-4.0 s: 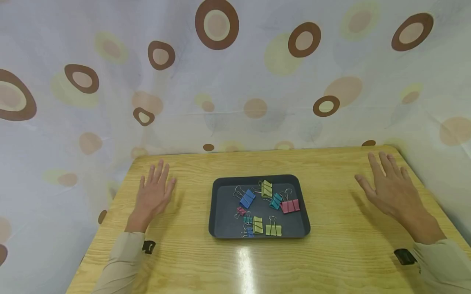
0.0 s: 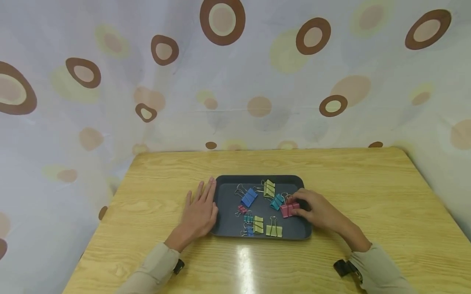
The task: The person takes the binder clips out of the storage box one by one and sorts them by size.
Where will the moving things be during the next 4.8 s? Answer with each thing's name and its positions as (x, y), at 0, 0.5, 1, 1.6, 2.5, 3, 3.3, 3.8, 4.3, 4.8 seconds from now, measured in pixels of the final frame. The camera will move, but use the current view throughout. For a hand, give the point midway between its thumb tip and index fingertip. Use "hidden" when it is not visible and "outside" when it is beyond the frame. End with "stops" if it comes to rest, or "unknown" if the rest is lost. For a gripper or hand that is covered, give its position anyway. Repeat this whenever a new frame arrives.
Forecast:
large pink binder clip: (290, 210) (292, 206) (296, 197) (317, 187) (322, 191) stops
right hand: (293, 205) (295, 201) (301, 192) (321, 183) (327, 185) (327, 186) (331, 180) (320, 182) (297, 191) (282, 197)

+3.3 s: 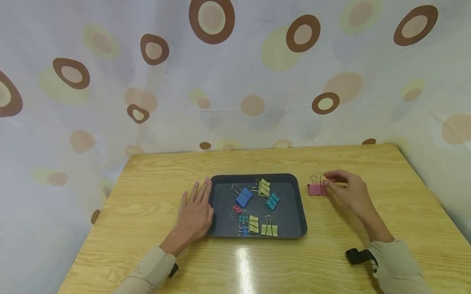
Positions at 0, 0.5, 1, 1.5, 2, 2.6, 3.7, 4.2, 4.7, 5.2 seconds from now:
medium teal binder clip: (272, 201) (272, 201) (272, 201) (272, 201) (271, 202) (273, 203) (304, 202) (320, 204) (321, 212) (321, 213)
right hand: (326, 177) (314, 179) (292, 189) (277, 195) (270, 201) (273, 203) (307, 198) (324, 200) (326, 207) (325, 206)

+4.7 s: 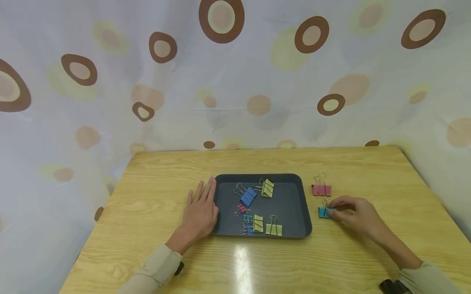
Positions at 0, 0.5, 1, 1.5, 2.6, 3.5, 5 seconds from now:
large yellow binder clip: (267, 188) (267, 188) (267, 188) (267, 188) (267, 188) (269, 193) (278, 199)
right hand: (330, 207) (329, 207) (336, 196) (314, 194) (275, 185) (270, 194) (282, 196)

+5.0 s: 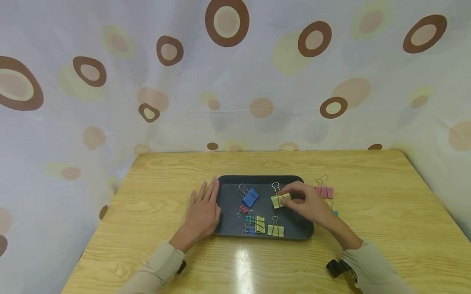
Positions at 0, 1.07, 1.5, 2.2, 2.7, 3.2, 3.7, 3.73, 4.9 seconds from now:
large yellow binder clip: (280, 200) (323, 184) (340, 181) (354, 191) stops
right hand: (284, 197) (326, 181) (342, 178) (357, 186) (355, 187) (355, 188) (363, 180) (363, 179) (310, 201)

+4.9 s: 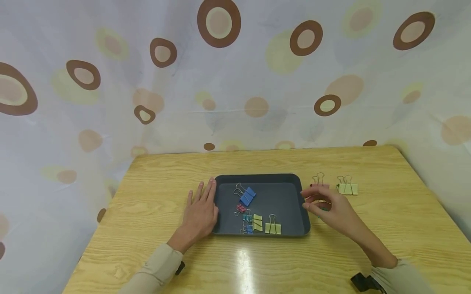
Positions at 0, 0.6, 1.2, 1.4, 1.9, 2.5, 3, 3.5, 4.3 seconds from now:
medium yellow binder clip: (273, 228) (273, 228) (272, 229) (272, 230) (271, 227) (277, 216) (289, 211) (310, 208) (338, 207)
right hand: (306, 198) (282, 214) (275, 223) (274, 225) (276, 222) (281, 213) (295, 209) (315, 204) (343, 202)

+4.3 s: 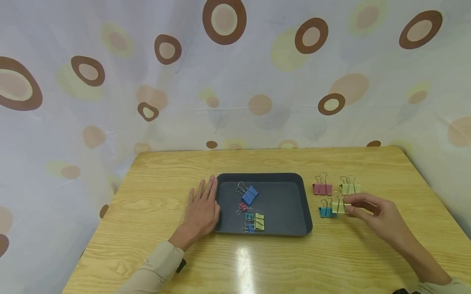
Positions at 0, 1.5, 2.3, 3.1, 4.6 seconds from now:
medium yellow binder clip: (341, 207) (357, 212) stops
right hand: (346, 203) (363, 207) (367, 202) (332, 195) (259, 189)

